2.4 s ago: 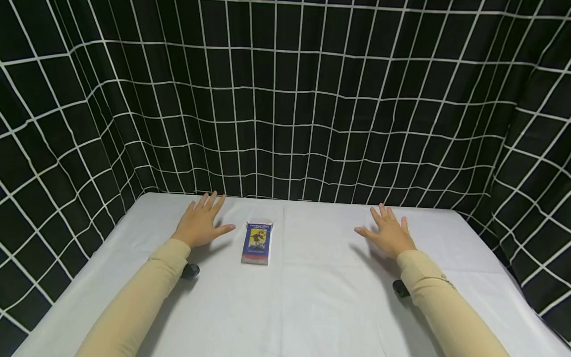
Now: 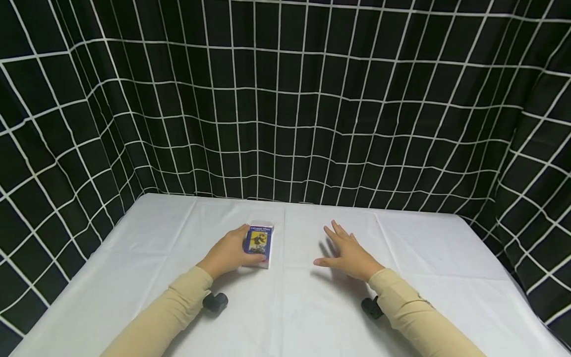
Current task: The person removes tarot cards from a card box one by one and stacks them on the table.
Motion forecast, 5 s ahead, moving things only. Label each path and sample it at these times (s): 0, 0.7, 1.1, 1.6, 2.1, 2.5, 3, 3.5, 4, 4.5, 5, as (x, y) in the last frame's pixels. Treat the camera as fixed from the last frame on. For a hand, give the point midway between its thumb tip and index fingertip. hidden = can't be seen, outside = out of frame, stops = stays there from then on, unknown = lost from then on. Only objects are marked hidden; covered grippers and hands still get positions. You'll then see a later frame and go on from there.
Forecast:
purple tarot card box: (258, 245) (260, 244) (260, 244) (262, 243) (264, 243) (265, 242) (268, 245) (269, 250) (272, 250) (275, 251) (276, 252)
left hand: (272, 235) (278, 238) (278, 242) (276, 242) (275, 241) (277, 241) (278, 241) (280, 243) (284, 244) (288, 245) (290, 246)
right hand: (329, 238) (325, 236) (323, 236) (324, 237) (327, 236) (326, 237) (324, 235) (318, 235) (317, 240) (315, 242) (313, 245)

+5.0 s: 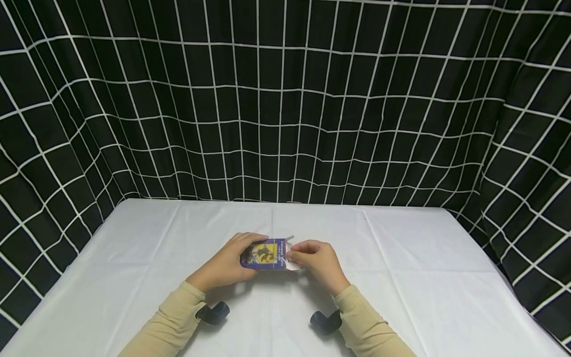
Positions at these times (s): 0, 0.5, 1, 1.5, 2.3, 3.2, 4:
tarot card with red and yellow figure: hidden hidden hidden (293, 258) (295, 252) (298, 253) (307, 251)
right hand: (301, 245) (301, 249) (303, 251) (303, 252) (313, 242) (321, 235) (333, 234)

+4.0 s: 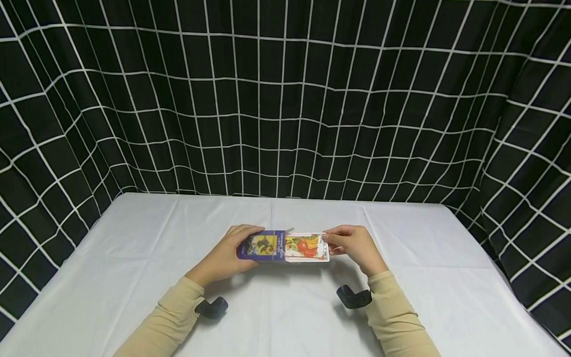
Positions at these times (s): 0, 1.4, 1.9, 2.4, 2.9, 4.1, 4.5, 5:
tarot card with red and yellow figure: (306, 247) (326, 231) (328, 231) (326, 238) (326, 243) stops
right hand: (332, 230) (356, 228) (353, 234) (347, 241) (344, 252) (344, 260) stops

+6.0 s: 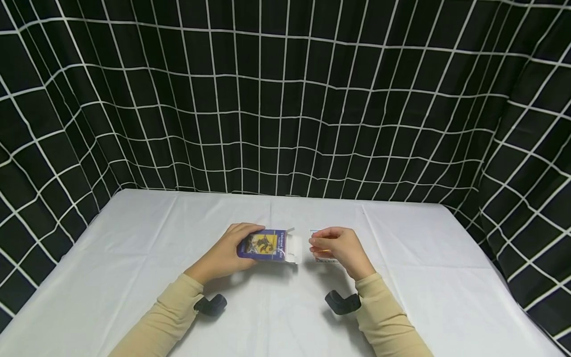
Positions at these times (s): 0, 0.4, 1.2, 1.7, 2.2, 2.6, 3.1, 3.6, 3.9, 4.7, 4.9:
tarot card with blue, white and red picture: hidden hidden hidden hidden (293, 250) (295, 249) (297, 250) (298, 252) (299, 251) (306, 250) (309, 251)
right hand: (322, 233) (313, 235) (303, 242) (303, 244) (309, 243) (313, 241) (315, 238) (314, 238) (317, 236) (332, 237) (335, 237)

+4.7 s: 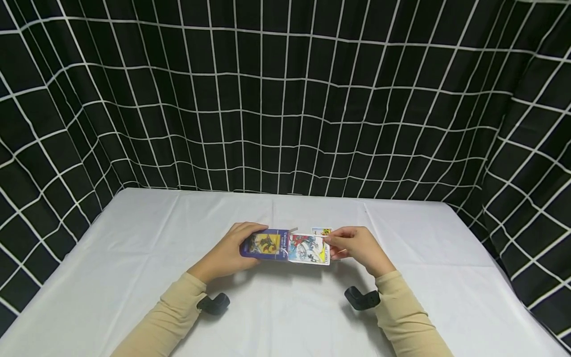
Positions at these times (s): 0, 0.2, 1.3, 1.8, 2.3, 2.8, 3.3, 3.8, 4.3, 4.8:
tarot card with blue, white and red picture: (308, 249) (311, 250) (321, 244) (326, 236) (327, 233) (330, 229) (326, 239) stops
right hand: (334, 235) (337, 236) (353, 235) (357, 232) (355, 234) (351, 238) (347, 243) (346, 243) (345, 248) (345, 253)

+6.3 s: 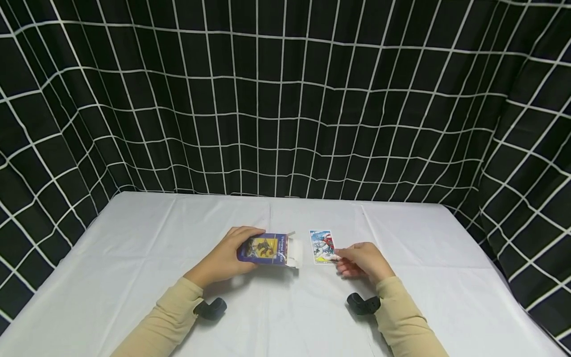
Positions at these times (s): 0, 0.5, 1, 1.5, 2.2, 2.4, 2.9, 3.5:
right hand: (343, 248) (327, 238) (314, 240) (309, 243) (306, 244) (309, 243) (315, 241) (319, 239)

